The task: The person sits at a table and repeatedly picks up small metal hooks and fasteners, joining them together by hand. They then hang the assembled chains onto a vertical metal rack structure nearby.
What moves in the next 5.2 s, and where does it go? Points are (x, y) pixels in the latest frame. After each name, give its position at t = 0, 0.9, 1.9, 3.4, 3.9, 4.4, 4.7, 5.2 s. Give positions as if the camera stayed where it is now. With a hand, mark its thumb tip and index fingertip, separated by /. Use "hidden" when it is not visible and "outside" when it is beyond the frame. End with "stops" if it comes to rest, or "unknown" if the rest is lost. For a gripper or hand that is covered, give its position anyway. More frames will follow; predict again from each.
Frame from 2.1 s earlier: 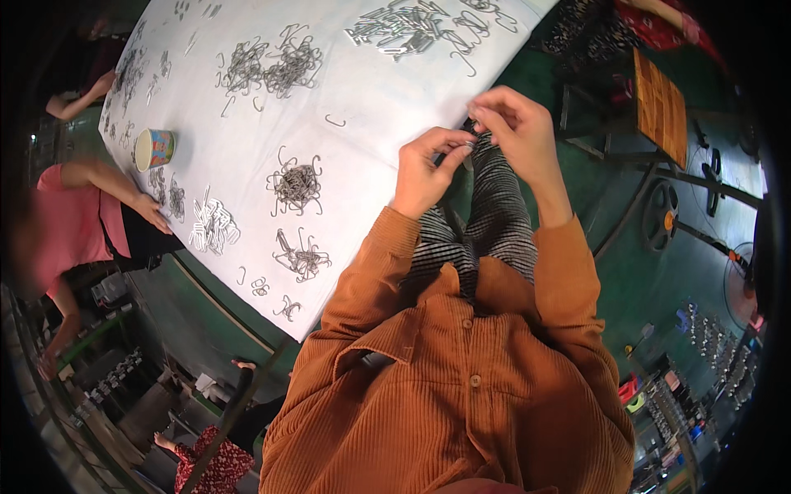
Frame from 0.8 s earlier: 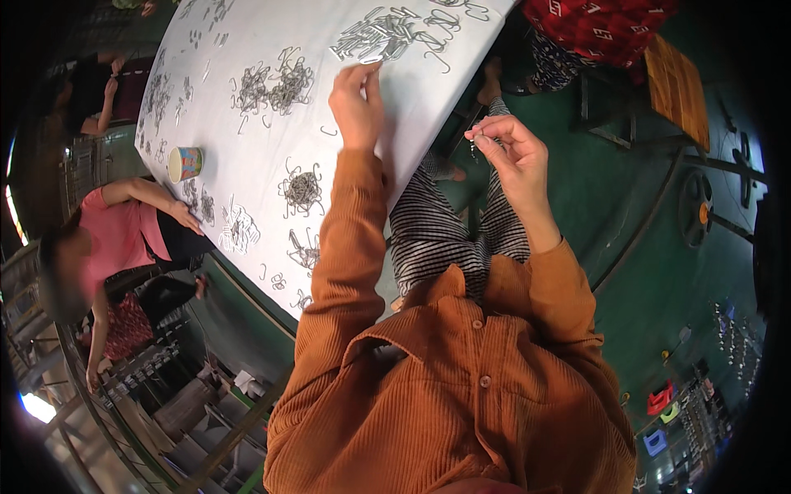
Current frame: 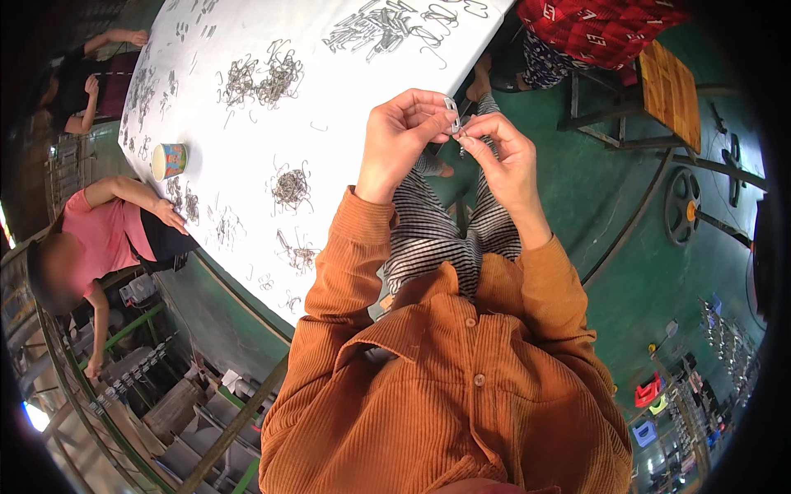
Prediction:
chain of metal hooks and links: (460, 143) hidden (468, 124) hidden hidden hidden hidden hidden
left hand: (448, 116)/(446, 103) (469, 139)/(467, 114) (466, 127)/(464, 118) (473, 132)/(463, 104) (472, 134)/(461, 105) (470, 137)/(462, 116) (468, 139)/(460, 124) (463, 136)/(464, 125)
right hand: (463, 139)/(468, 138) (338, 87)/(324, 88) (455, 29)/(455, 24) (274, 66)/(273, 63) (278, 59)/(274, 55) (343, 94)/(342, 85) (340, 109)/(340, 102) (341, 111)/(330, 107)

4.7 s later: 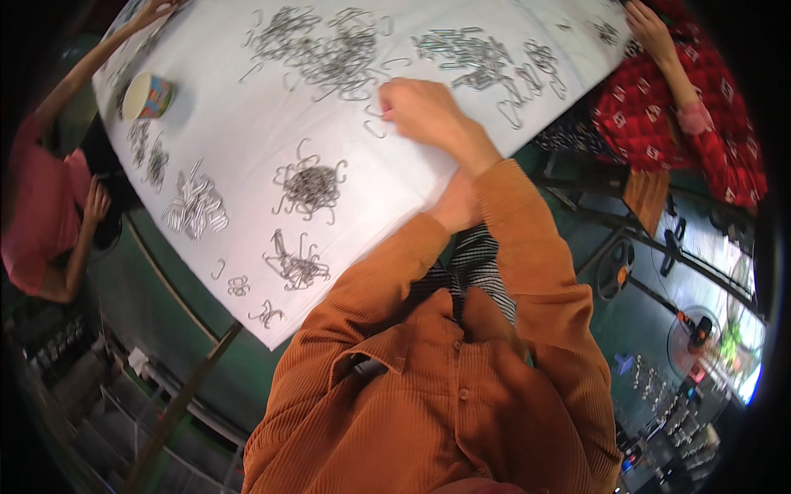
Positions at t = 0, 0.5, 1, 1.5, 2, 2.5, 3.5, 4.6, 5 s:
chain of metal hooks and links: hidden hidden (512, 189) (511, 188) hidden hidden (499, 177) (685, 371) (664, 433)
flat metal link: hidden hidden hidden hidden hidden hidden (502, 168) (697, 367) (686, 437)
small wire hook: (373, 112) (375, 112) (541, 98) (540, 92) hidden hidden hidden hidden hidden
small wire hook: (395, 62) (395, 62) (395, 62) (395, 62) (395, 62) (385, 63) (521, 172) (709, 389) (692, 450)
left hand: (510, 198)/(506, 182) (509, 195)/(513, 186) (512, 190)/(516, 181) (510, 191)/(514, 182) (510, 192)/(518, 178) (514, 194)/(513, 169) (500, 168)/(501, 160) (530, 154)/(541, 152) (514, 119)/(556, 108)
right hand: (391, 113)/(394, 106) (398, 118)/(388, 109) (547, 100)/(547, 96) (539, 89)/(543, 84) (450, 66)/(452, 61) (400, 72)/(393, 62) (514, 175)/(512, 172) (709, 369)/(711, 361) (694, 447)/(695, 440)

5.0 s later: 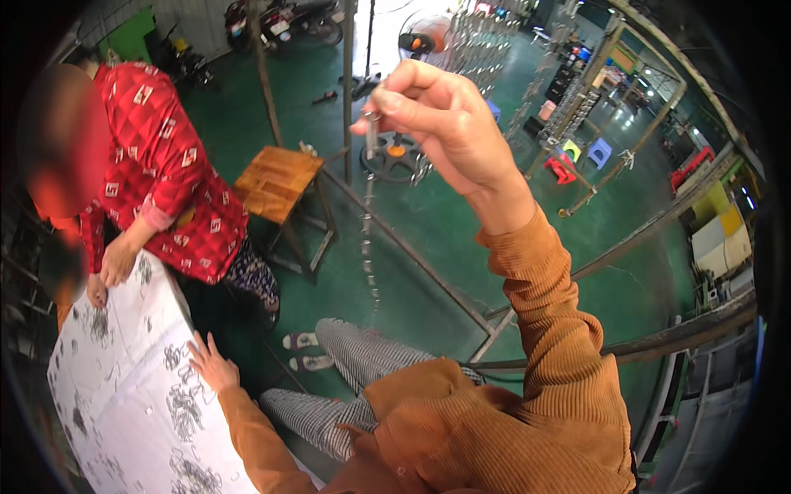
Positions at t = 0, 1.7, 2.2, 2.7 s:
left hand: (225, 363)/(206, 333) (216, 372)/(215, 354) stops

